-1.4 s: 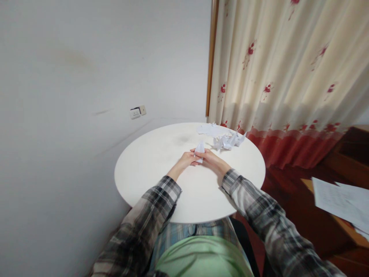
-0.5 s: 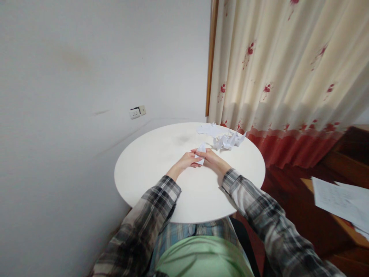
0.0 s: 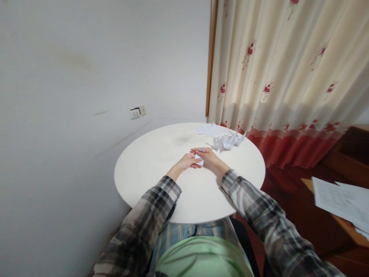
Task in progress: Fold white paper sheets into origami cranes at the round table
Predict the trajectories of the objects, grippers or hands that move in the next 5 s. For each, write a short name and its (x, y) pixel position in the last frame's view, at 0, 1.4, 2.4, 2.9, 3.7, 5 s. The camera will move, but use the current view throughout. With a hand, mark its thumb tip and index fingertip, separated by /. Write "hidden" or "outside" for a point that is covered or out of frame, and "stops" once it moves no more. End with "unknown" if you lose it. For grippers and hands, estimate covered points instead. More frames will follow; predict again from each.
white origami paper crane: (200, 158) (200, 158) (199, 155) (198, 152) (196, 145) (197, 149)
left hand: (204, 160)/(202, 161) (205, 163)/(203, 163) (200, 159)/(197, 161) (198, 156)/(198, 158) (193, 147)/(194, 149) (197, 151)/(195, 149)
right hand: (195, 152)/(192, 151) (199, 145)/(195, 145) (199, 150)/(203, 155) (199, 149)/(201, 152) (198, 149)/(197, 147) (199, 151)/(199, 148)

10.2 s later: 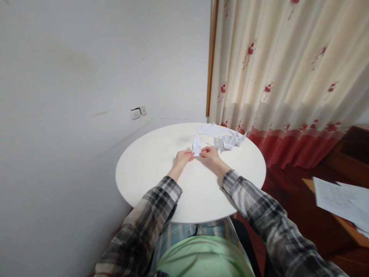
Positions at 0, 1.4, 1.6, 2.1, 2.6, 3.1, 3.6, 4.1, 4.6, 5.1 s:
white origami paper crane: (197, 148) (198, 150) (198, 152) (197, 158) stops

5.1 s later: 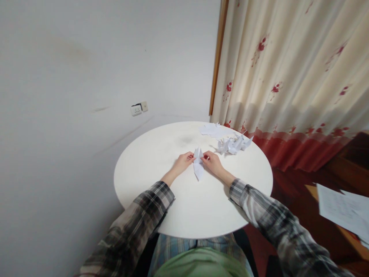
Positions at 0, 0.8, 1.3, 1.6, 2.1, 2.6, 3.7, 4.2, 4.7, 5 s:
left hand: (196, 159)/(196, 159) (194, 161)/(191, 161) (193, 163)/(189, 163) (193, 164)/(190, 164) (196, 166)/(195, 165) (197, 166)/(196, 166) (195, 163)/(195, 162) stops
right hand: (202, 158)/(202, 159) (201, 161)/(202, 162) (202, 163)/(203, 165) (203, 164)/(205, 165) (204, 163)/(204, 165) (204, 165)/(203, 165) (203, 168)/(200, 167) (203, 166)/(200, 166) (201, 165)/(201, 165) (202, 162)/(200, 163)

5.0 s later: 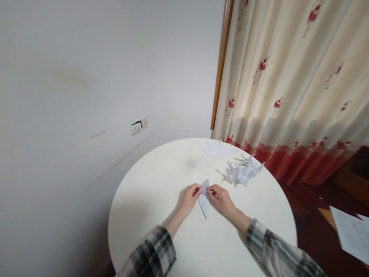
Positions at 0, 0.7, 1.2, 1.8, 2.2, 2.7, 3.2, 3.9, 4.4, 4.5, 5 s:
white origami paper crane: (204, 195) (205, 195) (205, 189) (204, 187) (207, 190) (209, 191) (209, 195) stops
right hand: (210, 193)/(207, 193) (209, 191)/(210, 192) (209, 188)/(211, 189) (209, 188)/(212, 189) (215, 188)/(213, 189) (218, 187)/(216, 189) (215, 192)/(212, 193) (214, 193)/(212, 195) (211, 189)/(212, 189) (211, 189)/(211, 189) (211, 190)/(213, 191)

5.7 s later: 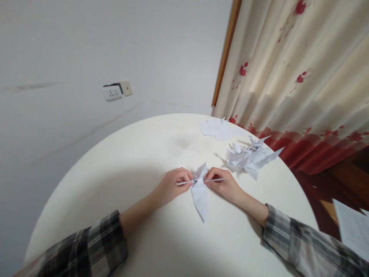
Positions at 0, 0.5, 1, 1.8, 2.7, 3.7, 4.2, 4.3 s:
white origami paper crane: (199, 186) (200, 189) (200, 190) (198, 193) (196, 177) (196, 181) (199, 178) (199, 177)
left hand: (193, 183)/(188, 189) (192, 187)/(185, 191) (193, 189)/(186, 192) (193, 184)/(189, 179) (191, 180)/(190, 177) (190, 184)/(189, 187) (190, 177)/(191, 180) (190, 176)/(193, 179)
right hand: (204, 182)/(209, 184) (204, 186)/(209, 185) (204, 187)/(210, 187) (204, 188)/(202, 189) (205, 188)/(207, 176) (204, 183)/(206, 185) (210, 179)/(207, 183) (211, 180)/(208, 183)

